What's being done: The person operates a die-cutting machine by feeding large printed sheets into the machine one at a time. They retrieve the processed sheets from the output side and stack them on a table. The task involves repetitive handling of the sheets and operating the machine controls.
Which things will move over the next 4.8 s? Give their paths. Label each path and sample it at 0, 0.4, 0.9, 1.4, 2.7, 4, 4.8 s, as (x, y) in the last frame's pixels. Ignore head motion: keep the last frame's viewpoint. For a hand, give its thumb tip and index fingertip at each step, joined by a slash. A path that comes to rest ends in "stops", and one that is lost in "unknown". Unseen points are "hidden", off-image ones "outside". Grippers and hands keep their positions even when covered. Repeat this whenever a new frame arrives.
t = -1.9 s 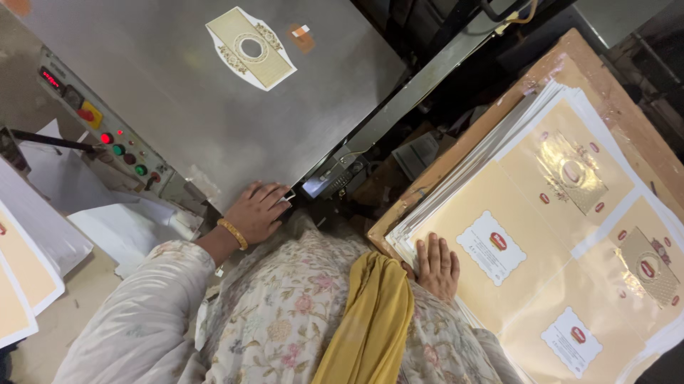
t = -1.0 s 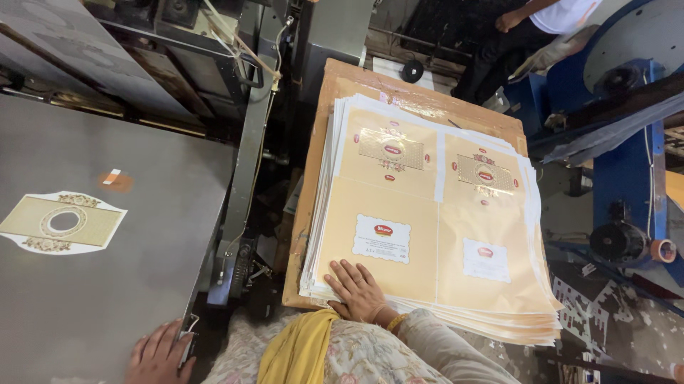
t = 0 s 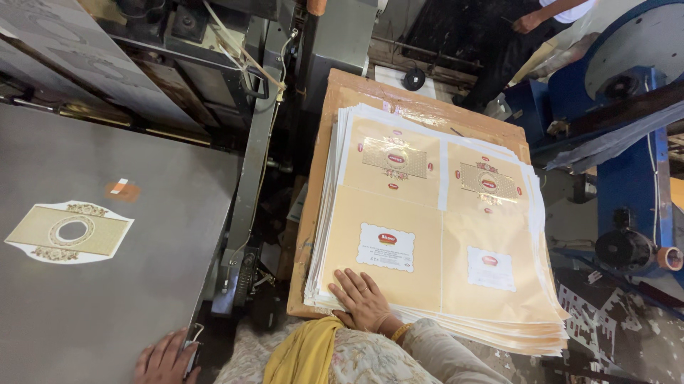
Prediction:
left hand: (197, 366)/(194, 338) (199, 362)/(196, 334) (195, 372)/(192, 343) (279, 310)/(273, 265) (332, 374)/(343, 365) (266, 313)/(262, 310) (182, 290)/(153, 274)
right hand: (335, 313)/(332, 283) (336, 312)/(332, 282) (333, 316)/(329, 286) (331, 321)/(327, 291) (328, 319)/(324, 289) (328, 301)/(323, 271) (330, 297)/(323, 268)

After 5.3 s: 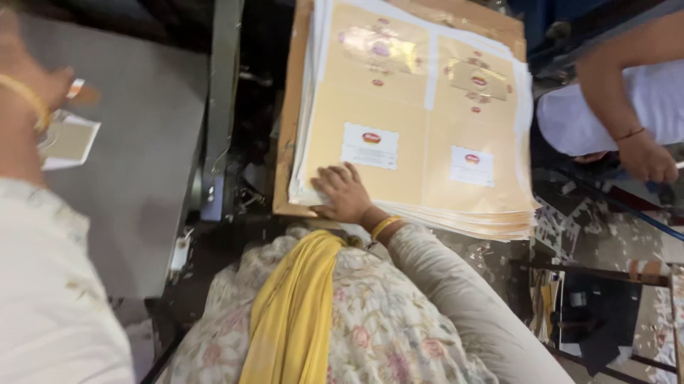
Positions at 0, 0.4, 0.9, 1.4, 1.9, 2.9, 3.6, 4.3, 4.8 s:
right hand: (315, 207)/(314, 178) (299, 226)/(283, 201) (311, 219)/(299, 193) (307, 217)/(290, 192) (294, 209)/(291, 179) (413, 222)/(404, 200) (406, 224)/(395, 209) (413, 242)/(408, 236) (426, 224)/(419, 216)

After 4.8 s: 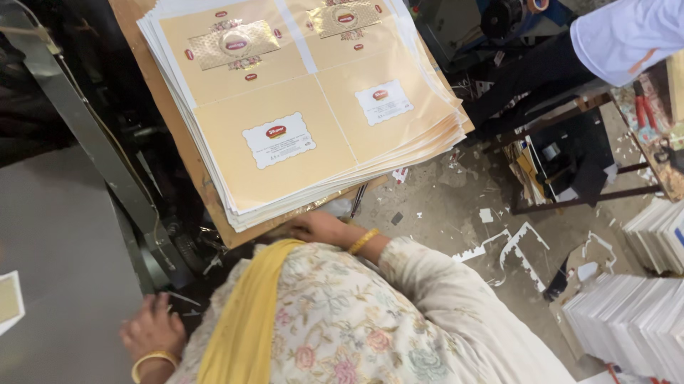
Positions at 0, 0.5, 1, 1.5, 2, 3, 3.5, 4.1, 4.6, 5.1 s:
left hand: (176, 313)/(160, 291) (155, 354)/(119, 346) (163, 369)/(125, 359) outside/(165, 383) (212, 374)/(178, 364) outside outside outside outside outside
right hand: (294, 235)/(288, 229) (237, 233)/(230, 228) (239, 257)/(207, 258) (280, 272)/(244, 270) (282, 246)/(251, 250) (224, 293)/(211, 291) outside (115, 338)/(118, 336) outside outside

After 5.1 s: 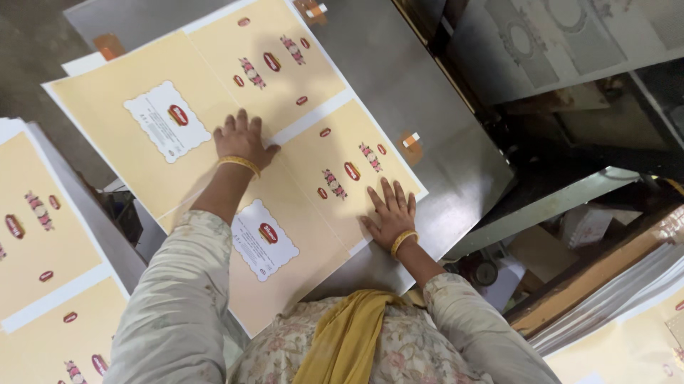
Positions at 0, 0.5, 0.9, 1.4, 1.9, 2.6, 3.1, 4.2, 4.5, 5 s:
cream printed packaging sheet: (251, 155) (246, 155) (253, 147) (262, 144) (264, 153) (272, 123) (265, 109) (272, 163) stops
left hand: (277, 151)/(257, 119) (272, 171)/(250, 140) (249, 218)/(226, 192) (241, 239)/(220, 215) (246, 252)/(225, 229) (306, 171)/(287, 135) (327, 182)/(311, 145) (247, 262)/(231, 242) (196, 279)/(198, 275) (234, 253)/(218, 239)
right hand: (362, 219)/(370, 188) (361, 215)/(370, 185) (362, 213)/(373, 184) (365, 201)/(381, 174) (381, 208)/(397, 180) (479, 310)/(498, 288) (485, 342)/(502, 323) outside outside/(502, 363) outside/(485, 356)

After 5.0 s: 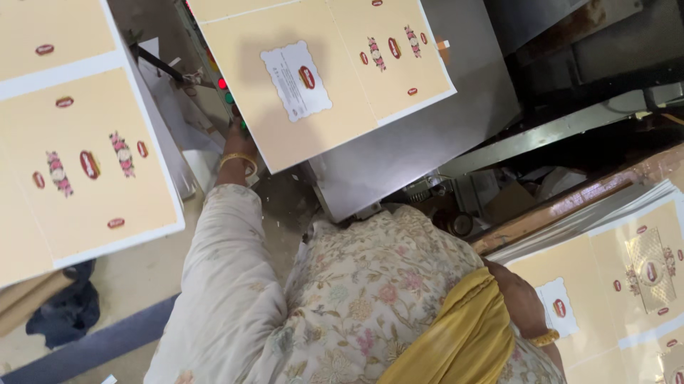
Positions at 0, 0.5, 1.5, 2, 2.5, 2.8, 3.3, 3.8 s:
cream printed packaging sheet: (315, 53) (315, 53) (315, 53) (388, 6) outside outside outside (426, 34)
left hand: (257, 131)/(242, 114) (224, 109)/(213, 103) (277, 189)/(273, 180) (414, 56)/(428, 18) outside outside (345, 70)/(348, 56) (371, 141)/(370, 137)
right hand: (487, 287)/(486, 261) (476, 291)/(476, 269) (464, 266)/(463, 245) (559, 196)/(561, 181) outside outside outside (526, 191)/(514, 181)

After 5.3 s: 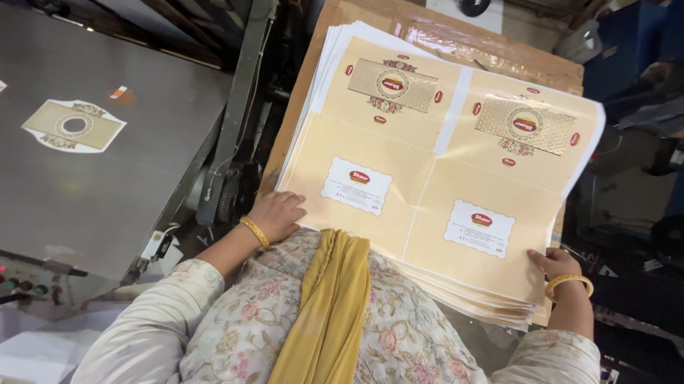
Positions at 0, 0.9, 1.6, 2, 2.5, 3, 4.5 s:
cream printed packaging sheet: outside outside outside outside outside (4, 298) (61, 164)
left hand: (297, 228)/(302, 214) (146, 275)/(130, 255) outside outside outside (36, 307)/(29, 308) (196, 331)/(195, 327)
right hand: (527, 252)/(539, 253) (368, 229)/(370, 206) (325, 241)/(320, 227) (328, 240)/(329, 230) (323, 227)/(321, 218) (321, 228)/(325, 217) (317, 223)/(320, 209)

